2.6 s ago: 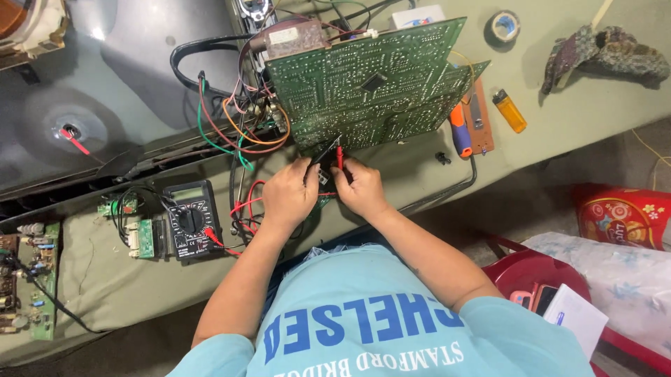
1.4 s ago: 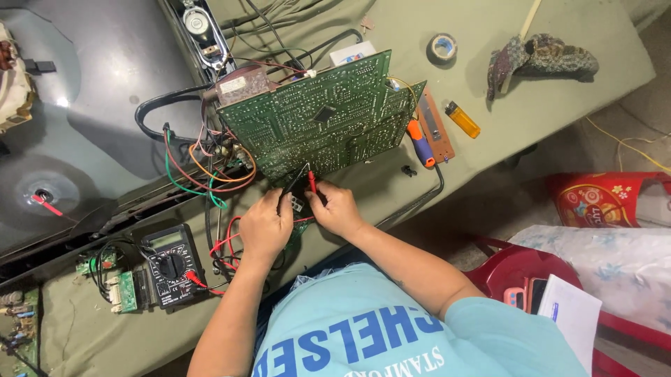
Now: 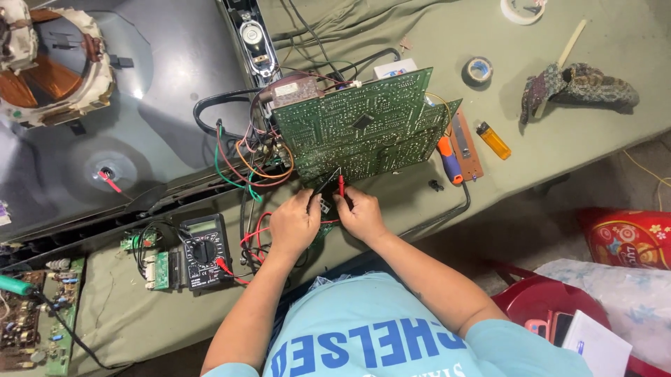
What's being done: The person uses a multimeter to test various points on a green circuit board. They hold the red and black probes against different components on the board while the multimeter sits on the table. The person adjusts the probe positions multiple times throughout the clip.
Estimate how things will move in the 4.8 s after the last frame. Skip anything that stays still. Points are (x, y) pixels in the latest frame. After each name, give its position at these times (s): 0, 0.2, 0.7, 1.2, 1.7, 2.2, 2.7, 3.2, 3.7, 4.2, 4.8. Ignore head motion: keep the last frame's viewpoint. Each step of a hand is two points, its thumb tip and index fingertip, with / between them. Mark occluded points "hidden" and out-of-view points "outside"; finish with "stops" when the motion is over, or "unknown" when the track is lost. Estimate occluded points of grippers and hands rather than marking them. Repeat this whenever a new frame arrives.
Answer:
right hand: (338, 194)/(340, 201) (338, 195)/(341, 201) (335, 197)/(340, 203) (334, 197)/(341, 206) (337, 199)/(343, 207) (335, 205)/(342, 208) stops

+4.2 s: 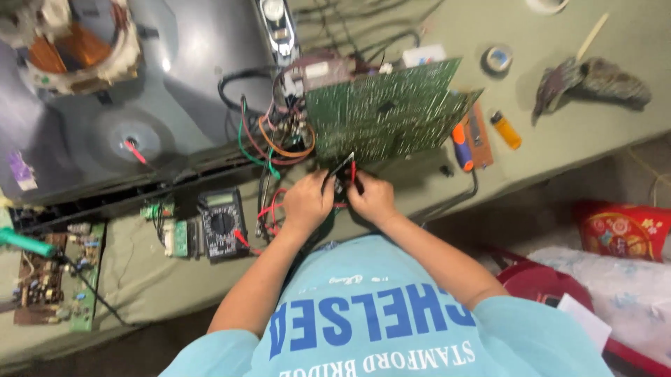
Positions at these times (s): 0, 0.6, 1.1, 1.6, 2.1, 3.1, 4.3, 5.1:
red multimeter probe: (353, 172) (354, 172) (354, 173) (358, 174) (356, 187) (296, 194) (253, 196) (244, 205)
black multimeter probe: (335, 171) (337, 172) (336, 172) (328, 174) (313, 179) (106, 255) (260, 218) (230, 202)
left hand: (334, 178)/(328, 174) (334, 180)/(328, 177) (334, 180)/(328, 178) (326, 183)/(322, 178) (308, 189)/(309, 182) (124, 258)/(125, 249) (260, 228)/(258, 221) (232, 211)/(236, 207)
right hand: (349, 184)/(354, 183) (349, 184)/(356, 185) (350, 184)/(356, 187) (351, 179)/(349, 178) (355, 198)/(353, 178) (288, 205)/(276, 180) (254, 210)/(264, 208) (274, 216)/(267, 202)

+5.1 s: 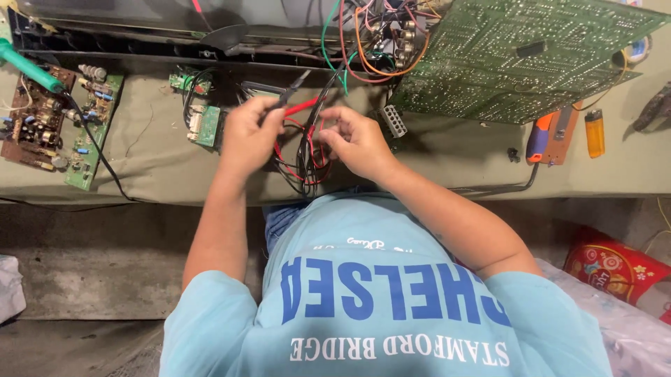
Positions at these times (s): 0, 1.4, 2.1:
red multimeter probe: (298, 108) (385, 103) outside
black multimeter probe: (283, 98) (252, 91) (149, 122)
left hand: (283, 110)/(288, 106) (253, 105)/(259, 98) (183, 119)/(198, 128)
right hand: (324, 133)/(320, 115) (367, 106)/(363, 106) (659, 179)/outside

